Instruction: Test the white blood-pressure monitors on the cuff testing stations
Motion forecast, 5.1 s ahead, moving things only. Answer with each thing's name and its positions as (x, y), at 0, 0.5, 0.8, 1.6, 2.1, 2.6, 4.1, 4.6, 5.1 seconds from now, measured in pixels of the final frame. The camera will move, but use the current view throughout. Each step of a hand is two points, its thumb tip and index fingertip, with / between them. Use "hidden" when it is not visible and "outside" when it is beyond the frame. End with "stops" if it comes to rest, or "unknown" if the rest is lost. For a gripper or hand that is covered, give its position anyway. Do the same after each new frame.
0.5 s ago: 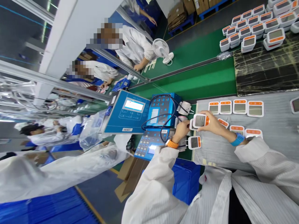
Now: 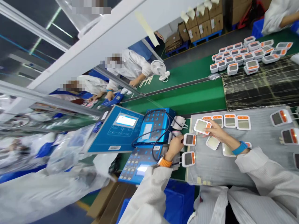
white and orange blood-pressure monitor: (203, 126) (264, 80) (272, 65) stops
white and orange blood-pressure monitor: (189, 139) (189, 139) (189, 139) (195, 133) (227, 107) hidden (272, 71) stops
white and orange blood-pressure monitor: (188, 159) (188, 159) (188, 159) (188, 159) (188, 159) (188, 159) hidden (261, 83) (266, 79)
left hand: (183, 142)/(186, 141) (182, 141)/(186, 140) (183, 142)/(186, 141) (185, 144)/(187, 134) (177, 162)/(182, 154) (182, 162)/(186, 157) unknown
right hand: (203, 130)/(202, 121) (259, 82)/(267, 78) (208, 122)/(204, 117) (198, 135)/(198, 127) (230, 106)/(233, 105) (233, 99)/(232, 94) unknown

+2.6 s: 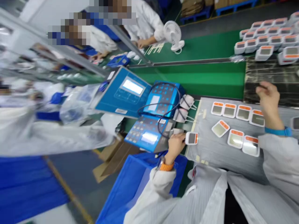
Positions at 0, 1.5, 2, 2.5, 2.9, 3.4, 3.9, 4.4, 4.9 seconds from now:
white and orange blood-pressure monitor: (192, 138) hidden (297, 80) outside stops
white and orange blood-pressure monitor: (217, 108) (217, 108) (217, 108) (217, 108) (215, 109) (200, 107) stops

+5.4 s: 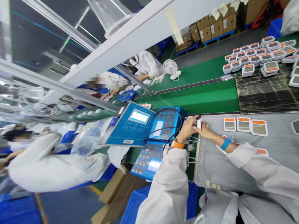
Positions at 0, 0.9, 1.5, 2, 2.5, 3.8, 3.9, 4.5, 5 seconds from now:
white and orange blood-pressure monitor: (229, 124) (207, 136) (201, 138) stops
white and orange blood-pressure monitor: (221, 148) (221, 148) (221, 148) (221, 148) (221, 148) (224, 144) (218, 146) (201, 157) (200, 157)
left hand: (199, 129)/(199, 119) (196, 137)/(197, 137) (197, 135)/(198, 136) (197, 141)/(198, 141) (198, 138)/(199, 140) (191, 153)/(194, 150) (193, 160)/(196, 162) (198, 154)/(198, 155) (197, 153)/(198, 156)
right hand: (194, 126)/(199, 122) (203, 134)/(204, 131) (201, 131)/(197, 136) (201, 131)/(197, 136) (200, 131)/(197, 136) (220, 148)/(223, 137) (215, 151)/(218, 139) (203, 153)/(200, 154) (201, 154)/(199, 155)

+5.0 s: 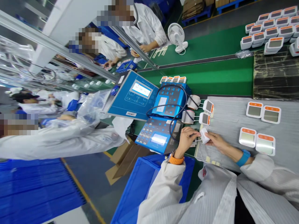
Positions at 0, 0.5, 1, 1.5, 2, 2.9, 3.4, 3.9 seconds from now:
white and orange blood-pressure monitor: (182, 80) (182, 80) (182, 80) (182, 80) (182, 80) (182, 80) (223, 76) (248, 85)
white and orange blood-pressure monitor: (176, 80) (176, 80) (176, 80) (176, 80) (176, 80) (203, 74) (213, 78) (230, 80)
left hand: (200, 132)/(200, 136) (197, 133)/(199, 134) (200, 138)/(201, 138) (199, 138)/(201, 139) (202, 143)/(200, 129) (208, 79)/(197, 74) (217, 83)/(208, 77) (233, 94)/(223, 84)
right hand: (204, 133)/(201, 134) (203, 133)/(201, 135) (204, 133)/(202, 135) (201, 134)/(200, 132) (199, 148)/(203, 131) (214, 151)/(206, 144) (243, 142)/(241, 131) (239, 142)/(238, 129)

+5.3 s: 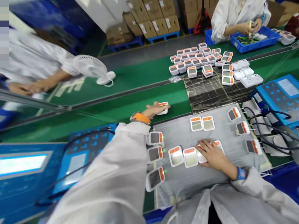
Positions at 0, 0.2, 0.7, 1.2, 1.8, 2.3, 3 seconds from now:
white and orange blood-pressure monitor: (234, 113) (234, 113) (234, 112) (234, 111) (228, 94) (228, 77) (226, 78)
white and orange blood-pressure monitor: (163, 111) (182, 125) (185, 129) stops
white and orange blood-pressure monitor: (162, 106) (180, 120) (172, 130) stops
left hand: (169, 106)/(158, 105) (187, 121)/(175, 118) (231, 121)/(228, 107) (235, 118)/(233, 105) (231, 117)/(226, 104) (245, 136)/(241, 119) (248, 135)/(248, 120)
right hand: (198, 166)/(194, 146) (212, 156)/(207, 140) (241, 112)/(238, 113) (240, 112)/(237, 111) (228, 90)/(232, 93) (234, 85)/(234, 81) (251, 128)/(245, 124)

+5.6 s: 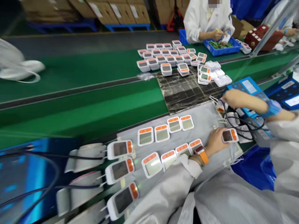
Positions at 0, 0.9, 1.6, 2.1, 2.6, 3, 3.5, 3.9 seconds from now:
white and orange blood-pressure monitor: (187, 123) (187, 123) (187, 123) (187, 123) (187, 123) (191, 122) (203, 109) (203, 112)
white and orange blood-pressure monitor: (229, 136) (228, 135) (213, 66) (202, 65) stops
left hand: (229, 144)/(228, 130) (226, 144)/(229, 128) (195, 125)/(186, 115) (195, 126)/(186, 116) (195, 123)/(184, 117) (194, 129)/(190, 115) (205, 116)/(201, 103) (205, 119)/(202, 107)
right hand: (232, 103)/(231, 105) (233, 142)/(229, 137) (214, 64)/(214, 65) (200, 59)/(202, 59) (200, 70)/(199, 71) (191, 119)/(193, 122) (209, 105)/(205, 103) (209, 111)/(206, 111)

